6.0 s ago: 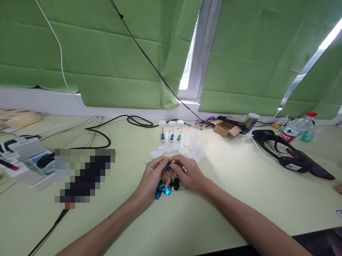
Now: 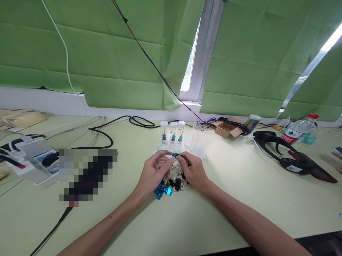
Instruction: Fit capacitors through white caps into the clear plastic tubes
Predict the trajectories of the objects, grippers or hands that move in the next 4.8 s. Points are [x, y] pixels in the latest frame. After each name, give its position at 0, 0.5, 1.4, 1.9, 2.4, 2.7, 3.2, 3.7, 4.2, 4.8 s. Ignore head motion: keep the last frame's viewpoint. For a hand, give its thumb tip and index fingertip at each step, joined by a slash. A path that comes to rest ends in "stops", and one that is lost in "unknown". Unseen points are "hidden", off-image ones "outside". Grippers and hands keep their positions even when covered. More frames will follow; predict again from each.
blue capacitor with wire leads: [175, 155] [173, 161] [169, 167] [171, 171] [171, 172] [171, 172] [170, 170] [170, 170] [170, 170] [173, 171]
left hand: [174, 158]/[173, 155] [173, 157]/[175, 160] [172, 160]/[171, 165] [173, 165]/[172, 171] unknown
right hand: [179, 157]/[177, 163] [176, 159]/[179, 173] [180, 155]/[183, 162] [181, 155]/[181, 156] [181, 155]/[181, 158] [181, 155]/[181, 159] [181, 155]/[180, 159] [181, 155]/[178, 158] [181, 155]/[178, 159] [176, 163]/[176, 162]

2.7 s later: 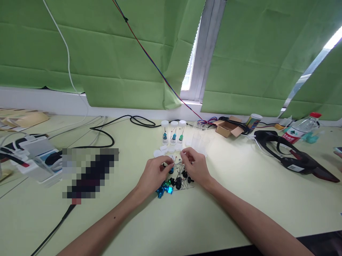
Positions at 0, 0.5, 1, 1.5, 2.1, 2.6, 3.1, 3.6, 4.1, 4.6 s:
blue capacitor with wire leads: [172, 171] [171, 169] [171, 169] [171, 169] [174, 170] [175, 170] [174, 169] [175, 161] [176, 162] [176, 166]
left hand: [174, 164]/[174, 167] [172, 163]/[174, 167] [172, 166]/[175, 164] [171, 163]/[173, 168] [171, 165]/[175, 174] [170, 167]/[176, 175] [170, 164]/[180, 165] [171, 163]/[177, 160] [171, 156]/[172, 156] [190, 143]/[187, 137]
right hand: [182, 154]/[182, 158] [182, 154]/[181, 158] [181, 154]/[179, 157] [181, 154]/[178, 158] [176, 162]/[177, 161] [177, 164]/[178, 166] [177, 164]/[175, 166] [181, 160]/[179, 166] stops

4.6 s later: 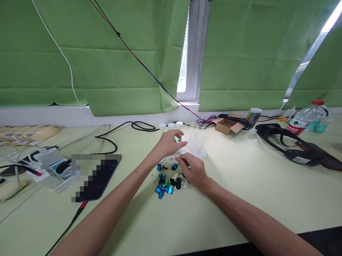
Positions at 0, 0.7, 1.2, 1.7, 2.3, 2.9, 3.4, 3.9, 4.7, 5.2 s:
blue capacitor with wire leads: [175, 166] [176, 166] [174, 167] [173, 172] [174, 166] [174, 161] [174, 160] [174, 161] [172, 159] [175, 155]
clear plastic tube: [186, 138] [188, 139] [189, 140] [192, 142] [166, 144] [164, 160] [169, 163] [169, 163] [167, 162] [164, 158]
left hand: [187, 143]/[185, 137] [196, 146]/[192, 141] [195, 144]/[191, 141] [198, 145]/[193, 140] [171, 145]/[168, 140] [165, 158]/[167, 155] [175, 166]/[174, 160] [174, 164]/[176, 160] [172, 162]/[172, 159] [166, 159]/[167, 155]
right hand: [179, 158]/[179, 164] [179, 159]/[178, 164] [178, 161]/[178, 166] [176, 166]/[176, 171] [182, 159]/[180, 164] [187, 153]/[186, 158] [188, 150]/[188, 156] [188, 149]/[187, 155] [183, 151]/[184, 159] [185, 150]/[185, 158]

